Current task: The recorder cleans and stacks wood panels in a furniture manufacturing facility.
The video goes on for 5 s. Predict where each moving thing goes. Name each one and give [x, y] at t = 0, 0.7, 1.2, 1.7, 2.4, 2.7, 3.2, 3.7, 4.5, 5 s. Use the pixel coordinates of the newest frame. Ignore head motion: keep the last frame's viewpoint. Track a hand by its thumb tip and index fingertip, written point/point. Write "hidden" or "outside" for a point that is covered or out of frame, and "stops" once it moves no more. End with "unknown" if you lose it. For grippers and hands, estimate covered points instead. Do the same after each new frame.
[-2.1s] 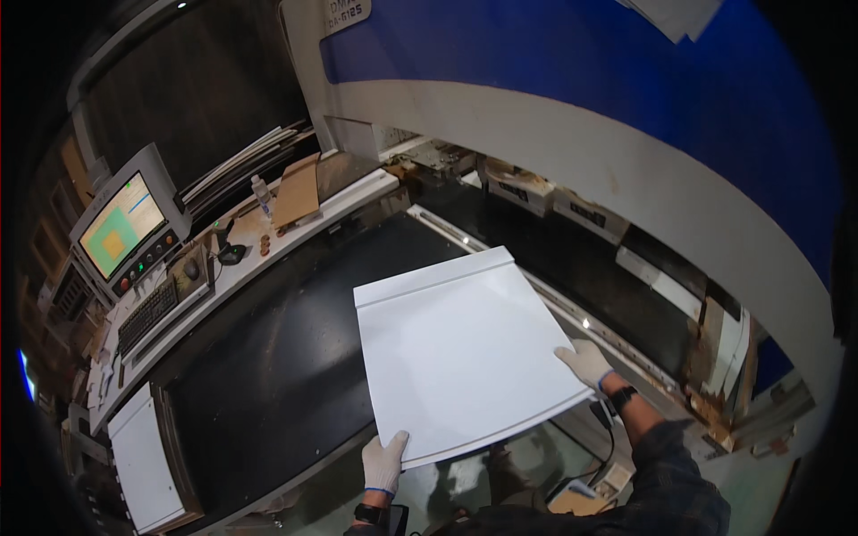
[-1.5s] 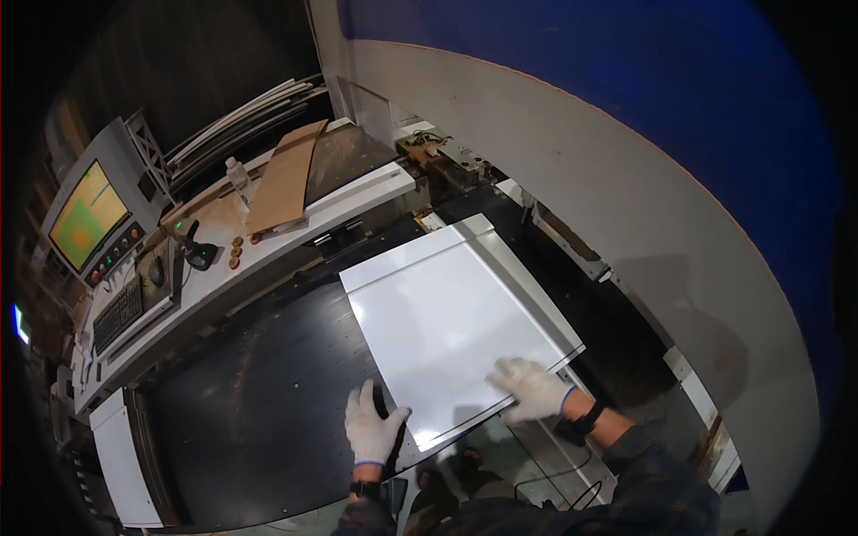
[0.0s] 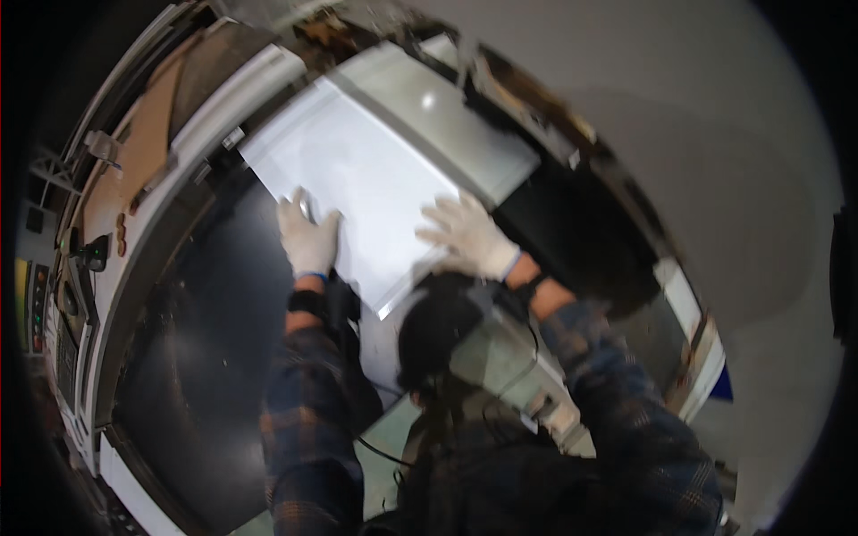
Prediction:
white grooved panel: [382, 181] [383, 165] [357, 176] [340, 181] [294, 226] stops
blue air blow gun: hidden hidden hidden outside outside outside outside outside [151, 521] [93, 464]
left hand: [334, 214]/[300, 193] [369, 300]/[346, 253] [370, 295]/[343, 255] [346, 371]/[330, 342] outside outside outside outside outside outside
right hand: [438, 269]/[421, 234] [451, 263]/[443, 226] [447, 257]/[437, 222] [420, 294]/[405, 271] outside outside outside outside [158, 533]/[154, 525] [102, 473]/[104, 474]

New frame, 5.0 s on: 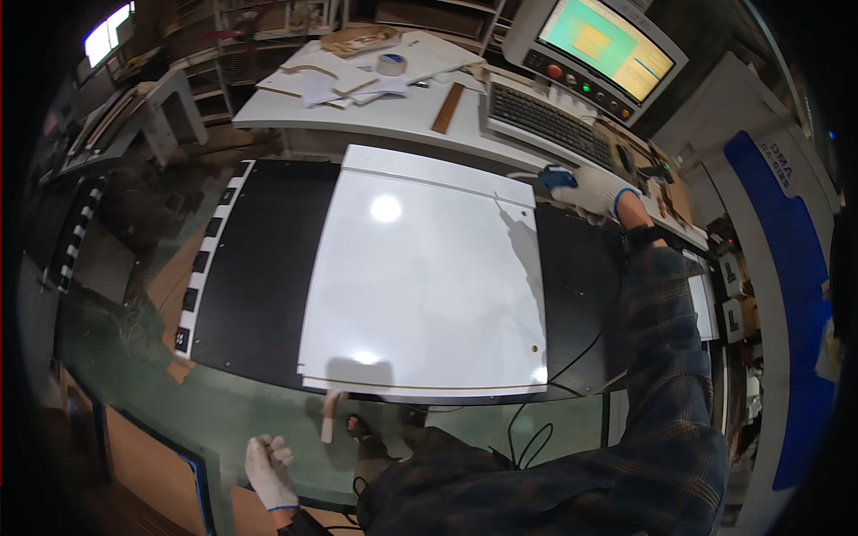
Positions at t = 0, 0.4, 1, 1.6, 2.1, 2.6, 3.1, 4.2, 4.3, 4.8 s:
white panel with drilled holes: [426, 268] [426, 268] [426, 268] [421, 277] [486, 174] [430, 257] [403, 272] [419, 277] [423, 277] [427, 271]
stack of white panels: [416, 373] [416, 373] [416, 373] [416, 373] [416, 373] [416, 373] hidden [409, 365] [405, 367] [400, 379]
blue air blow gun: [555, 178] [331, 404] [323, 428] stops
left hand: [248, 439]/[264, 440] [214, 414]/[229, 413] [195, 318]/[205, 317] [327, 266]/[300, 271] [308, 163]/[297, 148] [312, 201]/[319, 182] [313, 233]/[318, 210] [299, 373]/[287, 363] [296, 371]/[282, 362] [276, 364]/[275, 350]
right hand: [553, 197]/[573, 209] [341, 417]/[353, 393] [368, 459]/[364, 442] [516, 277]/[524, 287] [628, 216]/[614, 201] [558, 249]/[556, 234] [526, 271]/[519, 254] [509, 379]/[530, 353] [508, 380]/[528, 354] [532, 375]/[531, 345]

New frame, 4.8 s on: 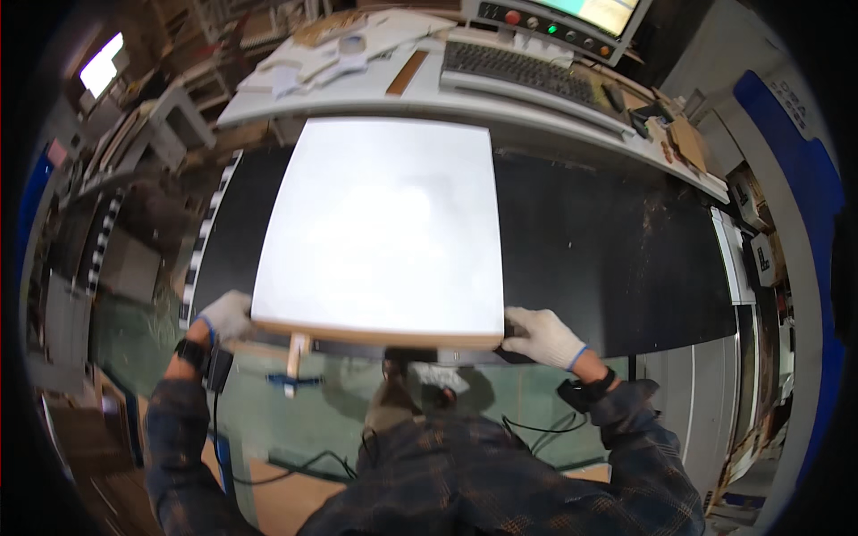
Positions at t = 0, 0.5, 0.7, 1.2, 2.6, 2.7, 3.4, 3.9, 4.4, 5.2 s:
white panel with drilled holes: [386, 225] [379, 213] [377, 204] [377, 199] [485, 273] [486, 279] [485, 320] [482, 346] [464, 459] outside
left hand: [254, 322]/[257, 311] [305, 183]/[308, 199] [304, 182]/[309, 199] [298, 199]/[309, 219] [375, 359]/[381, 351] [388, 373]/[391, 365] [441, 390]/[425, 380] [430, 392]/[417, 374] [428, 508]/[414, 484] outside
right hand: [508, 336]/[510, 303] [450, 132]/[466, 139] [452, 129]/[467, 143] [493, 142]/[507, 136] [556, 237]/[541, 234] [560, 240]/[545, 236] [549, 252]/[534, 255] [571, 229]/[557, 233] [561, 284]/[541, 291] [236, 485]/[241, 471]

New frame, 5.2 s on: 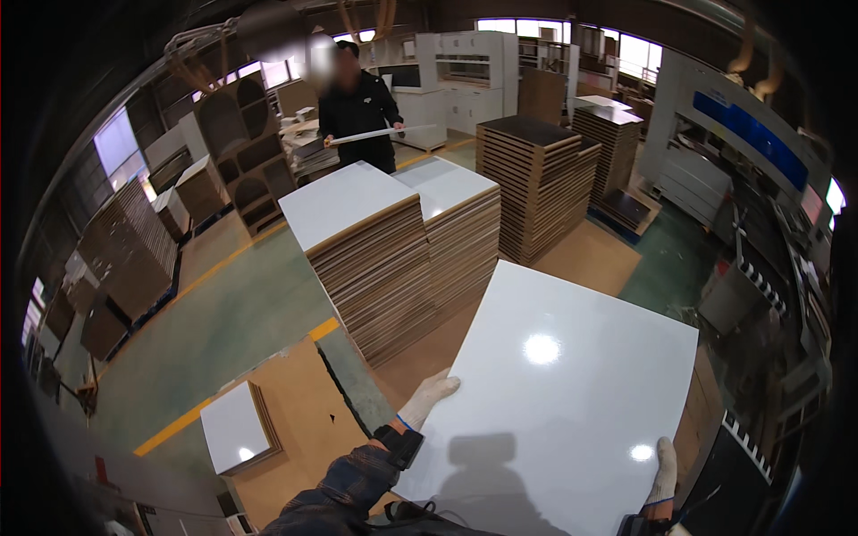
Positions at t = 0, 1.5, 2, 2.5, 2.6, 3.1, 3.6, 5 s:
white panel with drilled holes: [563, 402] [494, 194] [460, 189] [446, 183] [445, 182] [446, 183] [450, 205] [426, 197]
left hand: [458, 380]/[469, 372] [440, 202]/[442, 214] [416, 204]/[418, 216] [408, 190]/[407, 208] [409, 187]/[407, 206] [406, 189]/[402, 205] [413, 134]/[405, 135] [430, 214]/[436, 224]
right hand: [667, 439]/[653, 431] [546, 174]/[542, 184] [494, 164]/[492, 173] [481, 162]/[479, 172] [481, 162]/[480, 172] [483, 165]/[481, 174] [497, 165]/[495, 181] [475, 173]/[474, 186]

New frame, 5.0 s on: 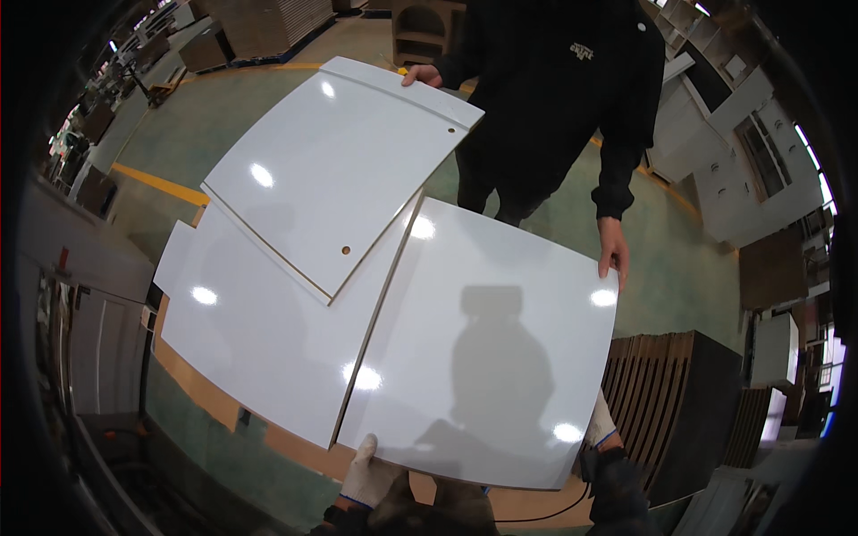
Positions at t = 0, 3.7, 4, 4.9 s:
left hand: [373, 437]/[392, 428] outside outside outside
right hand: [592, 378]/[572, 378] outside outside outside

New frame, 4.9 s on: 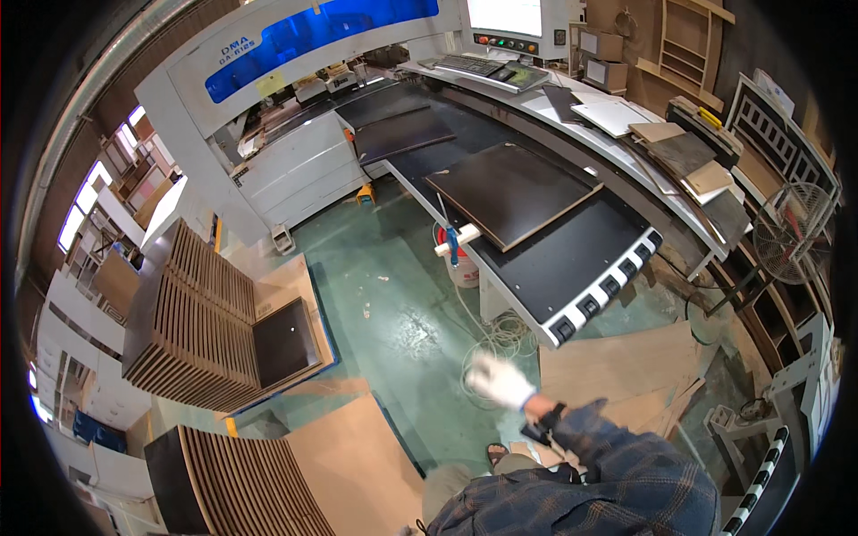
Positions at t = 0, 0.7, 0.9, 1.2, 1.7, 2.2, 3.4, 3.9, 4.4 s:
blue air blow gun: [452, 243] [469, 169] [444, 163] [494, 137] [528, 139] [458, 242] [451, 231] stops
dark brown grooved panel: [399, 134] [399, 134] [399, 134] [399, 134] [399, 134] [399, 134] [400, 124] [434, 125] [484, 144]
left hand: [408, 519]/[400, 523] [310, 368]/[309, 371] [312, 331]/[310, 330] [327, 308]/[324, 311] [318, 231]/[326, 238] [366, 146]/[374, 158] [356, 169]/[363, 175] [402, 160]/[413, 165] [486, 164]/[497, 167]
right hand: [469, 380]/[475, 359] [454, 175]/[467, 174] [451, 174]/[462, 171] [498, 146]/[507, 149] [526, 147]/[536, 150] [445, 248]/[457, 246] [406, 157]/[410, 169] [413, 175]/[423, 178] [467, 206]/[476, 211]

